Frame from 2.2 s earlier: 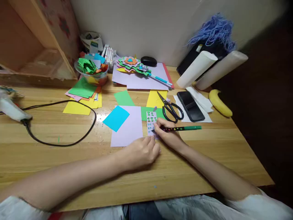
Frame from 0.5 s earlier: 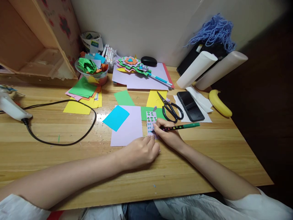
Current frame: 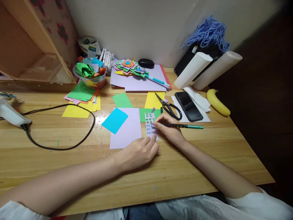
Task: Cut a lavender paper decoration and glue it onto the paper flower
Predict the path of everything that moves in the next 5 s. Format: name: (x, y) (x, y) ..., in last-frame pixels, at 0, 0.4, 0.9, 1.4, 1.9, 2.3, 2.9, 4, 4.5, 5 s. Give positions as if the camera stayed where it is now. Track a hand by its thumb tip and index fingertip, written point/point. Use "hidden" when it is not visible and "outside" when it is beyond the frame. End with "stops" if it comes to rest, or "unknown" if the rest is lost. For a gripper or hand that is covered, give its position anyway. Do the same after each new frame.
right hand: (153, 122)/(157, 125) (154, 124)/(163, 131) (154, 124)/(162, 131) (154, 126)/(163, 133) (155, 126)/(165, 131) (155, 125)/(165, 130) (154, 126)/(163, 132) (157, 127)/(166, 131) stops

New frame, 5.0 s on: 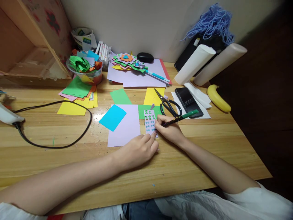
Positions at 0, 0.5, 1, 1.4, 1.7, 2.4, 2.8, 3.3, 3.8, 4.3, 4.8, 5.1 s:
green and black marker pen: (177, 120) (181, 125) (177, 128) (176, 125) stops
right hand: (155, 123)/(164, 127) (156, 114)/(160, 114) (150, 123)/(156, 125) (150, 123)/(158, 130) (150, 124)/(158, 131) (151, 126)/(159, 131) (152, 124)/(161, 130) (152, 124)/(161, 130) (151, 124)/(160, 131) (152, 123)/(161, 129) stops

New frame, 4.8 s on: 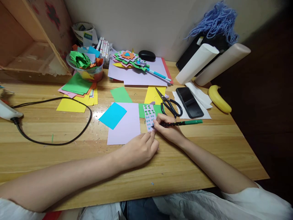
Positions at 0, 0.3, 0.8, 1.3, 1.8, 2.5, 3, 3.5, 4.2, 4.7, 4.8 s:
small lavender paper with drawn patterns: (150, 117) (150, 117) (150, 117) (149, 117) (151, 116) (151, 115) (151, 115) (151, 115) (153, 104) (145, 95) (148, 97)
green and black marker pen: (178, 123) (177, 123) (177, 123) (177, 123) (186, 120) (177, 124) (176, 134) (115, 106) stops
black scissors: (167, 102) (167, 102) (167, 102) (167, 102) (167, 102) (167, 102) (167, 102) (164, 103) (164, 113) (165, 125) (163, 128)
left hand: (156, 147)/(152, 144) (155, 147)/(152, 144) (156, 146)/(152, 144) (156, 147)/(152, 143) (155, 139)/(150, 135) (149, 129)/(145, 127) (144, 129)/(141, 134) (139, 109)/(133, 104) (153, 102)/(144, 92) (147, 88)/(135, 77) (150, 91)/(137, 80)
right hand: (153, 121)/(163, 127) (154, 122)/(163, 127) (153, 122)/(162, 128) (153, 122)/(163, 128) (162, 112)/(162, 110) (156, 127)/(155, 125) (153, 135)/(153, 132) (170, 106)/(172, 101) unknown

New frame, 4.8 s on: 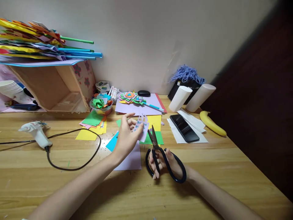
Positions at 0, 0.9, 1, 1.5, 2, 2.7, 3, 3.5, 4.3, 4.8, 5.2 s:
small lavender paper with drawn patterns: (142, 127) (148, 133) (147, 134) (148, 133) (144, 132) (140, 127) (140, 127) (140, 127) (140, 128) (145, 132) (145, 132)
left hand: (144, 123)/(136, 115) (150, 130)/(141, 121) (151, 130)/(141, 122) (150, 129)/(141, 122) (147, 126)/(139, 119) (146, 124)/(138, 117) (146, 124)/(138, 117) (147, 125)/(138, 118) (147, 125)/(139, 117) (149, 128)/(140, 120) (148, 128)/(140, 120)
right hand: (168, 148)/(152, 162) (164, 155)/(155, 160) (164, 155)/(156, 160) (163, 155)/(156, 158) (163, 158)/(156, 160) (161, 164)/(157, 164) (160, 164)/(158, 164) (170, 163)/(156, 167) (164, 165)/(156, 164) (166, 160)/(157, 161) (164, 158)/(157, 161)

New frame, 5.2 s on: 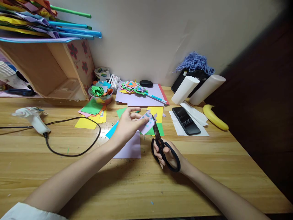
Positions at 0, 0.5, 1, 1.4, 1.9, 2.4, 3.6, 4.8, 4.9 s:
small lavender paper with drawn patterns: (147, 122) (141, 116) (144, 122) (148, 126) (150, 126) (144, 122) (142, 120) stops
black scissors: (161, 145) (159, 146) (159, 145) (160, 144) (161, 144) (160, 145) (158, 151) stops
left hand: (150, 118)/(141, 110) (148, 113)/(139, 107) (151, 119)/(141, 110) (152, 123)/(144, 113) (153, 123)/(144, 113) (151, 119)/(143, 111) (148, 117)/(140, 109) stops
right hand: (166, 149)/(157, 151) (165, 153)/(157, 153) (173, 151)/(154, 154) (173, 149)/(155, 152) (171, 150)/(155, 151) (166, 151)/(156, 151) (171, 155)/(155, 159) stops

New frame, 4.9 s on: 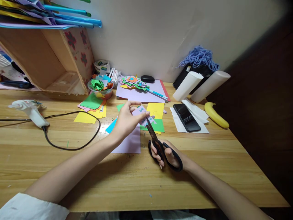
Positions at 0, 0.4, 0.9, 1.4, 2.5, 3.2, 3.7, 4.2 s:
small lavender paper with drawn patterns: (143, 116) (144, 105) (139, 100) (141, 100) (140, 106) (143, 116) (142, 121) (142, 122)
black scissors: (158, 145) (158, 133) (152, 126) (153, 127) (151, 132) (151, 138) (151, 140) (152, 141)
left hand: (150, 112)/(142, 104) (150, 109)/(144, 116) (142, 105)/(138, 112) (143, 106)/(138, 113) (141, 101)/(136, 107) (145, 113)/(140, 116) (144, 119)/(139, 121) (144, 119)/(139, 122)
right hand: (171, 151)/(156, 154) (170, 134)/(155, 142) (163, 125)/(148, 136) (162, 127)/(149, 136) (158, 135)/(149, 140) (159, 142)/(152, 147) (160, 145)/(154, 149) (162, 145)/(155, 148)

